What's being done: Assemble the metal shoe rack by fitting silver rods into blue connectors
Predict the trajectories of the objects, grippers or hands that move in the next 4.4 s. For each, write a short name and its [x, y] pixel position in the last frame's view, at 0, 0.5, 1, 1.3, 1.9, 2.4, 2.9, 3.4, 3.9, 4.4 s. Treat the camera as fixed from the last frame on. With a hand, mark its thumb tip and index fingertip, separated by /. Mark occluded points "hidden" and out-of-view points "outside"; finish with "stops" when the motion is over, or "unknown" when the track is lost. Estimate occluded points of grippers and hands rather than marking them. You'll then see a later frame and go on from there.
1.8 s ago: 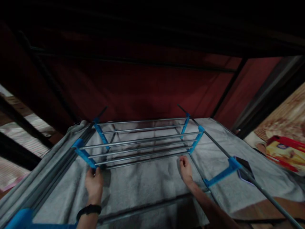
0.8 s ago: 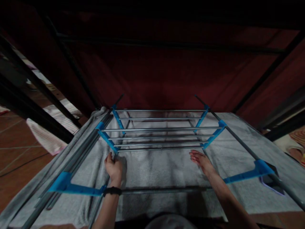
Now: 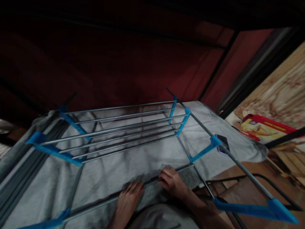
left hand: [140, 188]/[143, 185] [143, 184]/[144, 179] [141, 184]/[147, 179] [141, 184]/[147, 178] [136, 186]/[146, 178] [136, 186]/[147, 178] stops
right hand: [158, 182]/[159, 180] [162, 175]/[160, 172] unknown

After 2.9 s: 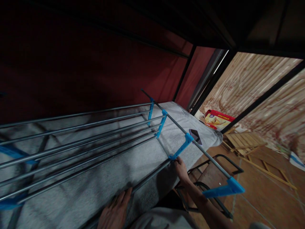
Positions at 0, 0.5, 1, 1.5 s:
left hand: [117, 206]/[130, 190] [119, 202]/[132, 187] [122, 201]/[132, 188] [122, 201]/[132, 187]

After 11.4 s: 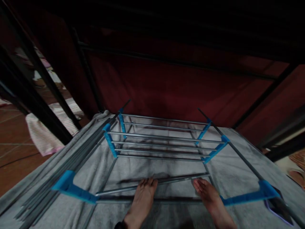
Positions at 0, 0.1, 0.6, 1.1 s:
left hand: [146, 190]/[157, 181] [147, 187]/[157, 179] [141, 186]/[150, 179] [150, 182]/[154, 173]
right hand: [201, 181]/[200, 181] [201, 183]/[199, 181] [190, 178]/[186, 176] [178, 168]/[175, 168]

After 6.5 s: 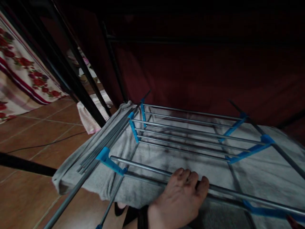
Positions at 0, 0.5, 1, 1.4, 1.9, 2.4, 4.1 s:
metal shoe rack frame with blue connectors: [188, 140] [188, 140] [188, 140] [188, 140] [191, 142] [190, 142] [180, 136]
silver metal rod: [193, 183] [194, 182] [196, 183] [192, 180] [190, 180] [200, 183] [204, 132]
left hand: [201, 194]/[206, 182] [203, 195]/[209, 182] [202, 193]/[209, 173] [202, 192]/[209, 179] [101, 164]/[99, 160] [108, 162]/[105, 149] [156, 146]/[163, 138]

